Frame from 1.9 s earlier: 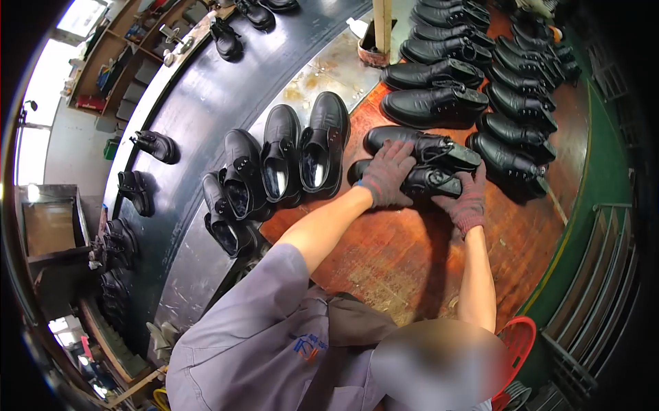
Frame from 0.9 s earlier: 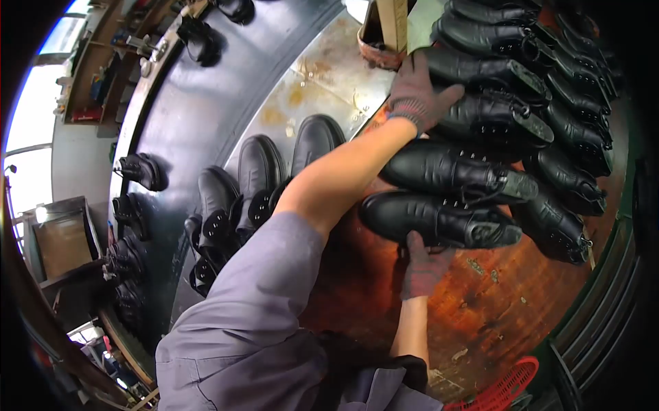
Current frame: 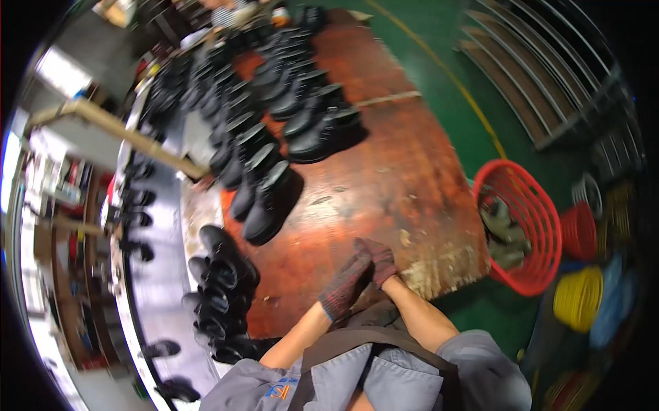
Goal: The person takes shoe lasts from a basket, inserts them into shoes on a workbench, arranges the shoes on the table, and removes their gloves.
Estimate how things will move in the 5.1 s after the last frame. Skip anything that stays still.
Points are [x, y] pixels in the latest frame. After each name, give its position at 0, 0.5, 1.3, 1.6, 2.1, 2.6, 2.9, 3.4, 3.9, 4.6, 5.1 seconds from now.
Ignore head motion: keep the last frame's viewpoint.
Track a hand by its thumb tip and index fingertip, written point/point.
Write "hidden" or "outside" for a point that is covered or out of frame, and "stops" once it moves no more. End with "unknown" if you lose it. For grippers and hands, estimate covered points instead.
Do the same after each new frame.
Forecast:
left hand: [365, 253]/[371, 259] [403, 307]/[405, 282] unknown
right hand: [354, 250]/[355, 243] [428, 230]/[428, 239] [472, 251]/[473, 254] [464, 255]/[460, 262] [455, 258]/[458, 260] [448, 253]/[449, 259] [428, 238]/[427, 244] [365, 256]/[359, 279] [356, 269]/[354, 287] [363, 270]/[357, 289] [361, 269]/[350, 290]

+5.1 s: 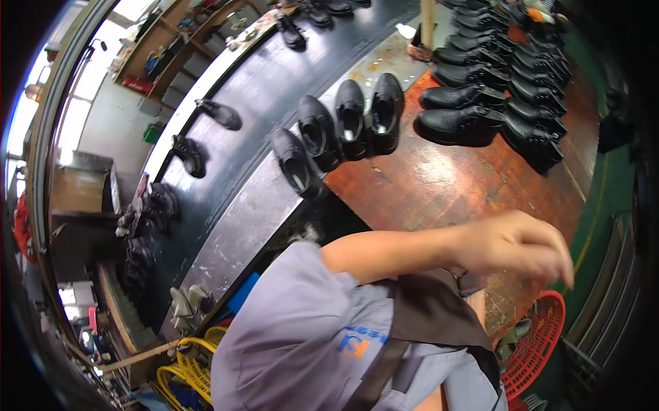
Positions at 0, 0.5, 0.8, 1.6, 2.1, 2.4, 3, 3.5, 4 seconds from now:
right hand: [491, 239]/[466, 242] [476, 231]/[462, 240] [482, 235]/[475, 248] [481, 232]/[472, 244] [487, 231]/[473, 236] [492, 230]/[507, 226] [466, 237]/[477, 228] [431, 219]/[430, 221] [373, 208]/[375, 203]

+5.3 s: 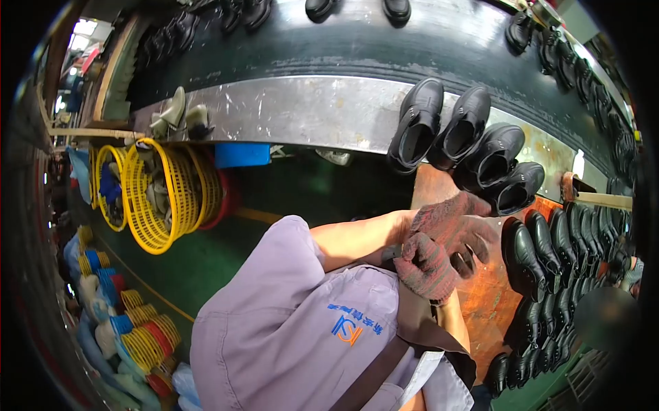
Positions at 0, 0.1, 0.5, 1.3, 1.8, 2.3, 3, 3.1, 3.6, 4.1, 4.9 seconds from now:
black leather shoe: [417, 125] [417, 125] [425, 112] [455, 203] [455, 267] [472, 277] stops
black leather shoe: [461, 127] [461, 127] [463, 130] [465, 231] [466, 284] [470, 296] stops
black leather shoe: [489, 156] [489, 156] [491, 157] [444, 272] [447, 311] [455, 300] [455, 306] [454, 307] [450, 307] [451, 319] [458, 314]
black leather shoe: [515, 189] [515, 189] [522, 183] [447, 304] [440, 340] [443, 320] [439, 336] [439, 339] [440, 346] [457, 349] [457, 349]
green plastic shoe last: hidden hidden hidden hidden outside [338, 396] [343, 379] [346, 384] [358, 409] [407, 399] [455, 355]
left hand: [477, 205]/[496, 230] [470, 213]/[483, 211] [444, 171]/[449, 142] [432, 259]/[431, 253] [410, 317]/[439, 307] [417, 347]/[435, 345] [400, 358]/[407, 353] [399, 360]/[407, 355] [406, 372]/[414, 355] [417, 360]/[423, 348] [424, 356]/[427, 349]
right hand: [400, 260]/[411, 256] [396, 254]/[409, 251] [478, 200]/[491, 182] [407, 320]/[414, 324] [399, 356]/[409, 361] [339, 385]/[335, 389] [337, 374]/[337, 377] [337, 378]/[337, 381] [349, 403]/[352, 405] [392, 407]/[392, 402] [448, 342]/[444, 342]

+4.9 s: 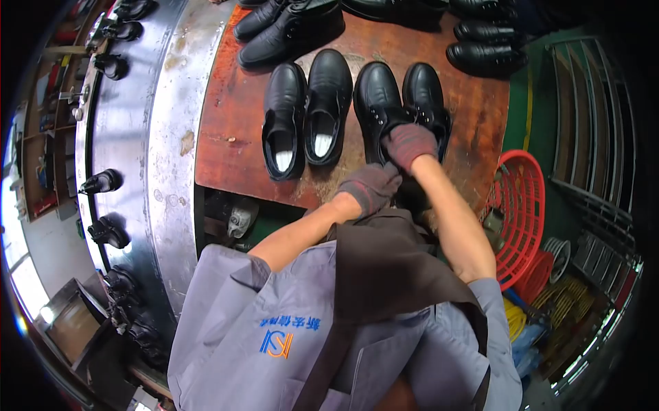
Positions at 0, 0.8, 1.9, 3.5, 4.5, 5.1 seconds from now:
black leather shoe: [379, 108] [383, 121] [390, 114] stops
green plastic shoe last: hidden hidden hidden hidden [504, 251] [485, 221]
left hand: [398, 180]/[394, 171] [409, 192]/[401, 198] [423, 219]/[444, 205] [459, 186]/[455, 159] [487, 220]/[491, 209] [488, 219]/[494, 212]
right hand: [390, 136]/[396, 138] [419, 216]/[422, 192] [387, 136]/[408, 106] [427, 220]/[437, 209] [492, 251]/[499, 252] [484, 227]/[485, 219]

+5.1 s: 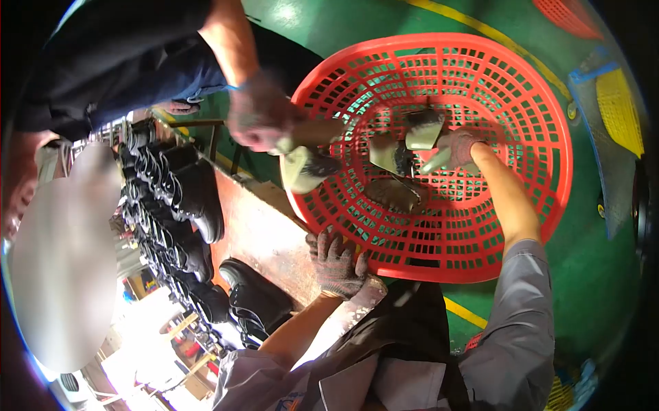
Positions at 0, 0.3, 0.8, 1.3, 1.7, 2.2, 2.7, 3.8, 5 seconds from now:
black leather shoe: [257, 293] [257, 293] [257, 293] [257, 293] [240, 291] [240, 290] [242, 300] [236, 301] [243, 304]
green plastic shoe last: [441, 159] [430, 184] [398, 207] [272, 348] [238, 345] [248, 304] [256, 307] [250, 315] [252, 321]
left hand: [362, 256]/[353, 242] [360, 256]/[350, 244] [351, 266]/[342, 252] [255, 332]/[244, 324] [269, 335]/[267, 327] [266, 332]/[268, 327] [291, 349]/[299, 338] [239, 329]/[229, 315] [260, 344]/[257, 339]
right hand: [448, 169]/[443, 152] [426, 194]/[429, 169] [406, 203]/[396, 209] [275, 337]/[270, 343] [230, 341]/[239, 333] [252, 304]/[238, 284] [281, 331]/[289, 321] [238, 346]/[249, 349] [247, 341]/[254, 340]

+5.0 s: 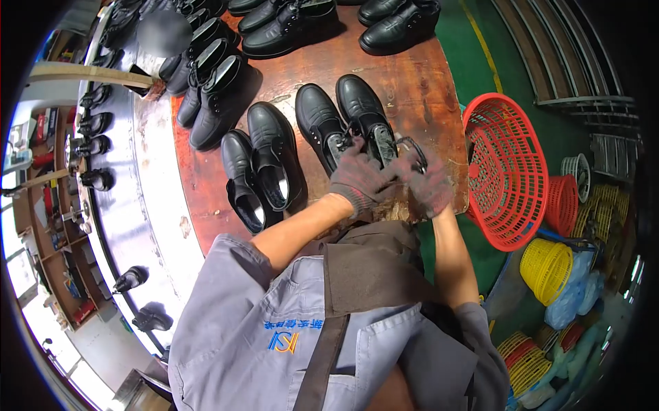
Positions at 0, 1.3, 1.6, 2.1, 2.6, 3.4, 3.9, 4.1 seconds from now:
black leather shoe: [245, 181] [245, 181] [245, 181] [245, 181] [233, 183] [243, 185] [252, 202] [253, 229]
black leather shoe: [274, 156] [274, 156] [274, 156] [274, 156] [269, 151] [268, 126] [266, 146] [273, 150]
black leather shoe: [367, 118] [347, 79] stops
green plastic shoe last: [384, 144] [372, 93] [372, 93] [372, 93] [372, 93] hidden hidden hidden
green plastic shoe last: hidden [459, 166] [452, 167] [494, 188] [359, 212] hidden hidden hidden
left hand: [384, 175]/[384, 166] [455, 167]/[464, 159] [459, 161]/[460, 151] [449, 172]/[444, 158] [286, 214]/[279, 198] [296, 190]/[296, 186] [304, 203]/[299, 198] [325, 243]/[320, 237]
right hand: [399, 158]/[406, 165] [462, 177]/[463, 167] [461, 181]/[461, 172] [507, 197]/[506, 192] [395, 215]/[393, 203] [294, 143]/[274, 117] [289, 171]/[283, 142] [320, 155]/[316, 127]

